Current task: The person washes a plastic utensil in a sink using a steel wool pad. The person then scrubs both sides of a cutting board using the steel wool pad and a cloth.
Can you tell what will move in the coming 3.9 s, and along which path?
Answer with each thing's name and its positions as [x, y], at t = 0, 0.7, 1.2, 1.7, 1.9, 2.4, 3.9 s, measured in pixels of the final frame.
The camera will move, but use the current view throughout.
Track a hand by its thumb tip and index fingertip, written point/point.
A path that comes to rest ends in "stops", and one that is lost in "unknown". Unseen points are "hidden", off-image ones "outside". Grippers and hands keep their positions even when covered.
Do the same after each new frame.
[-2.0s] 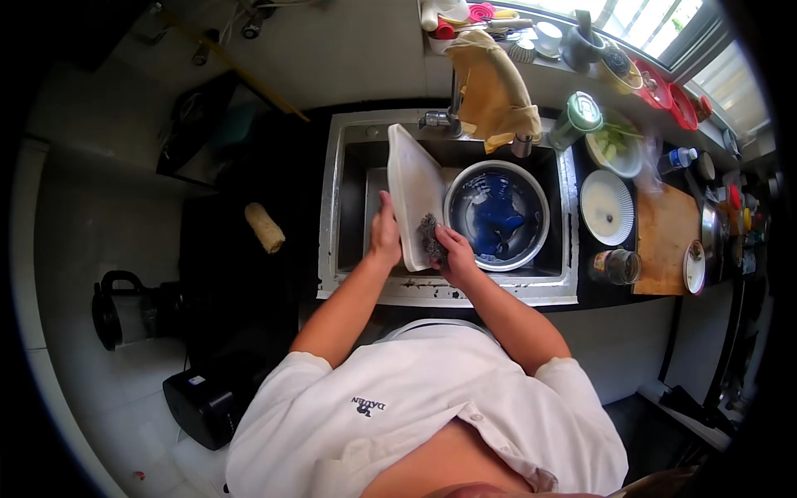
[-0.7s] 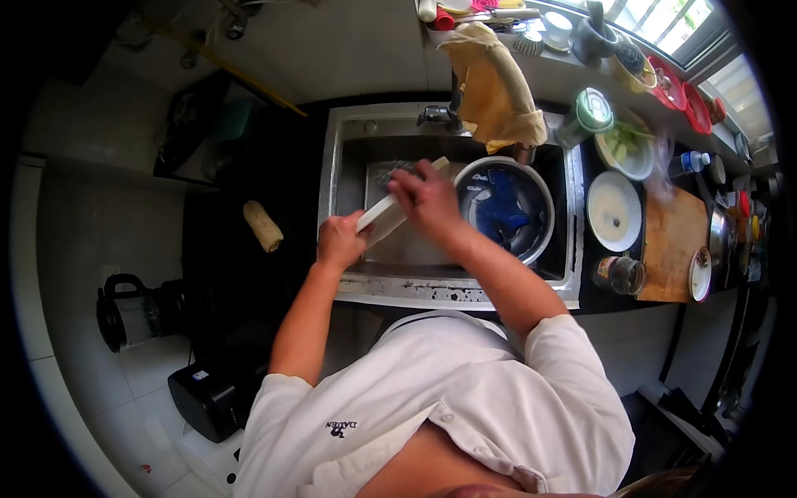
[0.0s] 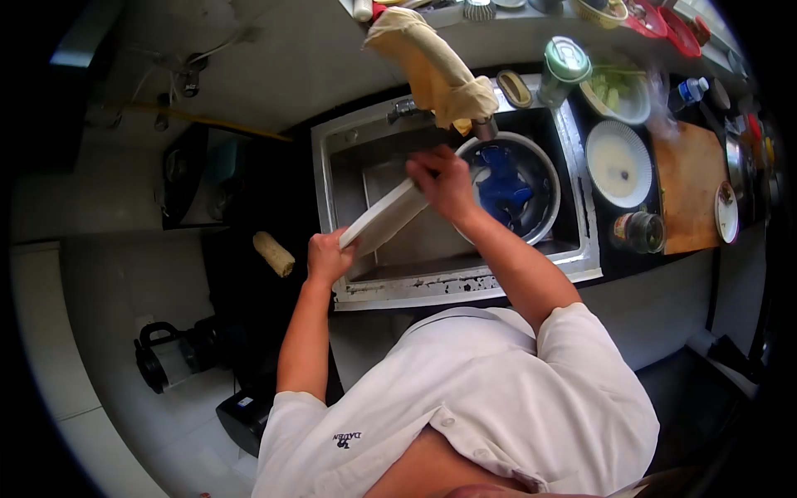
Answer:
white and steel double-sided cutting board: [387, 219] [399, 210] [393, 206] [376, 211] [366, 209] [367, 219] [354, 221]
steel wool pad: [421, 167] [444, 181] [433, 172] [378, 135] [366, 155] [303, 200] [377, 180]
left hand: [359, 238]/[354, 234] [363, 234]/[357, 227] [358, 230]/[352, 228] [350, 220]/[339, 202] [337, 219]/[328, 207] [325, 251]/[311, 246] [327, 252]/[314, 259]
right hand: [414, 166]/[415, 158] [435, 166]/[435, 165] [430, 154]/[431, 157] [374, 147]/[377, 130] [366, 161]/[370, 145] [306, 203]/[305, 196] [370, 185]/[370, 181]

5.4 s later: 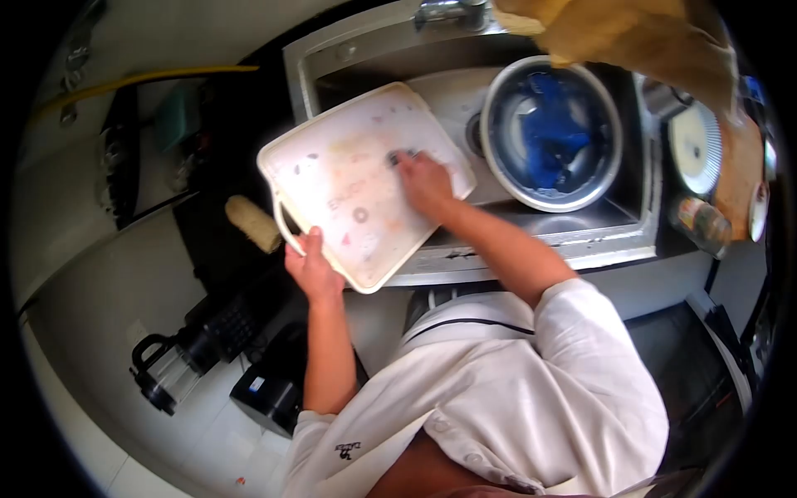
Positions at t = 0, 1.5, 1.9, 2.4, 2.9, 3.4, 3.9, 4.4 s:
steel wool pad: [401, 159] [382, 224] [380, 240] [411, 195] [402, 135] [410, 112] [378, 105] [394, 96]
left hand: [318, 230]/[312, 224] [328, 230]/[333, 221] [325, 229]/[331, 217] [314, 227]/[323, 218] [285, 234]/[311, 215] [284, 236]/[310, 217] [289, 233]/[311, 215] [296, 232]/[314, 216]
right hand: [403, 167]/[402, 159] [399, 231]/[388, 214] [400, 244]/[390, 227] [424, 209]/[416, 190] [391, 150]/[389, 152] [393, 121]/[396, 124] [369, 111]/[373, 115] [382, 104]/[388, 107]

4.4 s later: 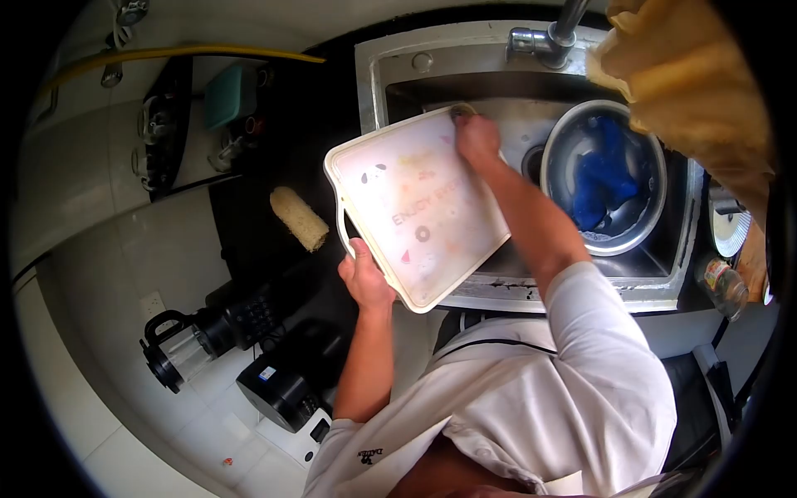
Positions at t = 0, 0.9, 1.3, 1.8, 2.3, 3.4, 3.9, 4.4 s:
white and steel double-sided cutting board: [422, 204] [420, 207] [402, 209] [455, 194] [523, 221] [435, 196] [425, 197] [426, 195]
steel wool pad: [461, 116] [476, 163] [438, 207] [581, 157] hidden [452, 189] [417, 179] [373, 170]
left hand: [353, 240]/[371, 226] [350, 235]/[362, 219] [346, 221]/[353, 210] [399, 228]/[401, 223] [475, 275]/[469, 280] [357, 237]/[353, 211] [342, 232]/[353, 231] [344, 233]/[356, 236]
right hand: [449, 122]/[453, 125] [475, 170]/[476, 168] [442, 208]/[442, 205] [580, 144]/[576, 134] [597, 166]/[587, 155] [441, 198]/[444, 187] [416, 182]/[422, 173] [385, 172]/[385, 160]

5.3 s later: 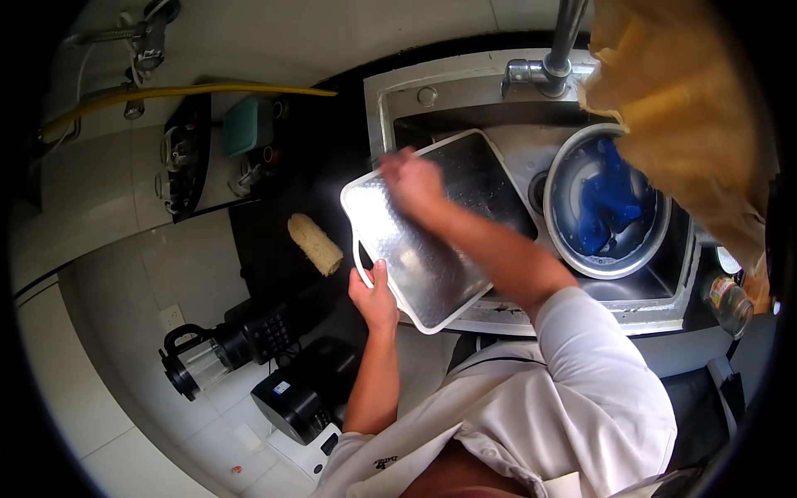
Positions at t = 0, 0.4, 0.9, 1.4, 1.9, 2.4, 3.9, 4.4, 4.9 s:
white and steel double-sided cutting board: [437, 227] [435, 227] [436, 226] [437, 224] [433, 231] [409, 234] [450, 241] stops
steel wool pad: [390, 164] [475, 138] [464, 136] [494, 141] [487, 151] [483, 194] [461, 296] [579, 195] [455, 253]
left hand: [379, 261]/[375, 276] [388, 262]/[375, 277] [387, 262]/[375, 277] [386, 262]/[373, 277] [378, 261]/[367, 276] [353, 250]/[340, 265] [398, 268]/[395, 257] [399, 269]/[397, 262] [399, 272]/[401, 268]
right hand: [382, 171]/[382, 164] [459, 140]/[464, 150] [451, 135]/[456, 140] [490, 141]/[490, 148] [485, 152]/[488, 156] [480, 194]/[488, 198] [473, 302]/[477, 294] [569, 204]/[581, 191] [459, 259]/[462, 233]

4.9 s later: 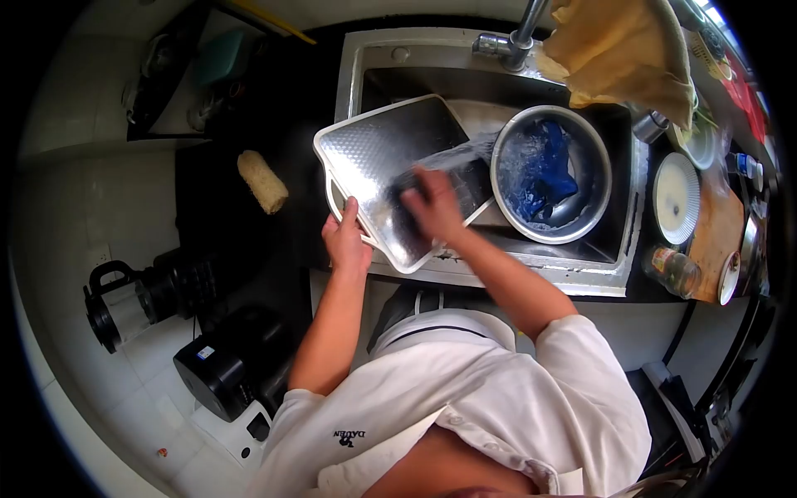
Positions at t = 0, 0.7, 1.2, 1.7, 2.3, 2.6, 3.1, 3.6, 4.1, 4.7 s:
white and steel double-sided cutting board: [402, 178] [401, 171] [397, 173] [404, 162] [443, 148] [456, 159] [436, 170] [395, 172] [390, 160] [386, 155]
steel wool pad: [407, 188] [356, 151] [434, 170] [568, 186] hidden hidden hidden [558, 162] stops
blue cloth: [548, 172] [548, 172] [548, 172] [548, 172] [550, 177] [536, 179] [415, 105] [445, 155] [388, 185] [418, 194]
left hand: [351, 199]/[352, 198] [330, 198]/[347, 191] [336, 188]/[346, 185] [361, 159]/[361, 179] [409, 132]/[377, 159] [424, 142]/[393, 156] [376, 127]/[363, 152] [327, 155]/[330, 178] [345, 130]/[347, 131] [343, 138]/[346, 132]
right hand: [411, 193]/[417, 169] [365, 161]/[361, 140] [442, 178]/[445, 164] [574, 189]/[576, 180] [515, 188]/[529, 164] [533, 167]/[531, 152] [404, 103]/[417, 74] [428, 154]/[445, 154] [373, 224]/[378, 199] [419, 175]/[424, 174]

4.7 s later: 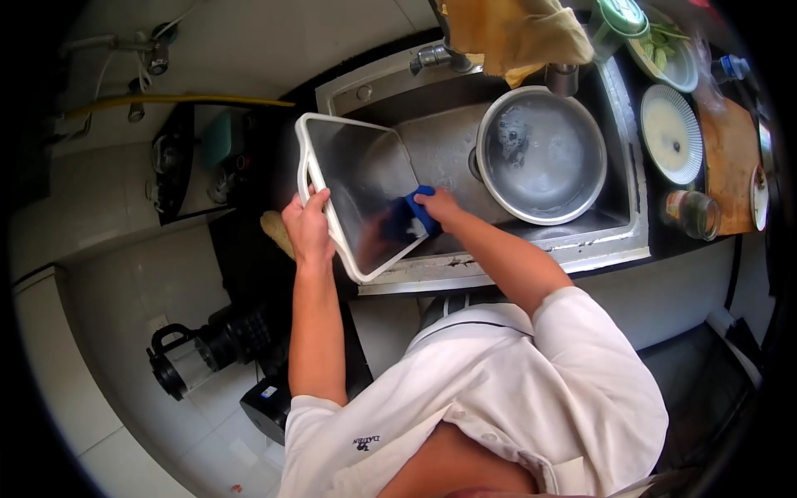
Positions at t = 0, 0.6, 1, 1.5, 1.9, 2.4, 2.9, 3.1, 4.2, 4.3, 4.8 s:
white and steel double-sided cutting board: [364, 192] [405, 184] [417, 187] [380, 203] [351, 197] [352, 201] [390, 167] [395, 168] [364, 146] [364, 141] [395, 166]
blue cloth: [420, 212] [523, 159] [489, 133] [441, 130] [415, 172] [410, 188] [380, 164] [407, 129] [512, 174] [500, 187] [452, 217]
left hand: [323, 189]/[325, 183] [373, 200]/[368, 197] [391, 213]/[378, 211] [328, 245]/[324, 248] [306, 253]/[309, 255] [333, 218]/[328, 226] [382, 191]/[374, 192] [390, 194]/[379, 193] [386, 154]/[349, 137] [380, 150]/[347, 130] [390, 185]/[364, 119]
right hand: [416, 194]/[422, 192] [525, 176]/[526, 145] [504, 129]/[492, 107] [441, 116]/[446, 116] [413, 163]/[421, 169] [400, 177]/[401, 178] [372, 160]/[383, 144] [398, 126]/[412, 114] [506, 162]/[504, 135] [490, 180]/[485, 155] [437, 200]/[433, 195]

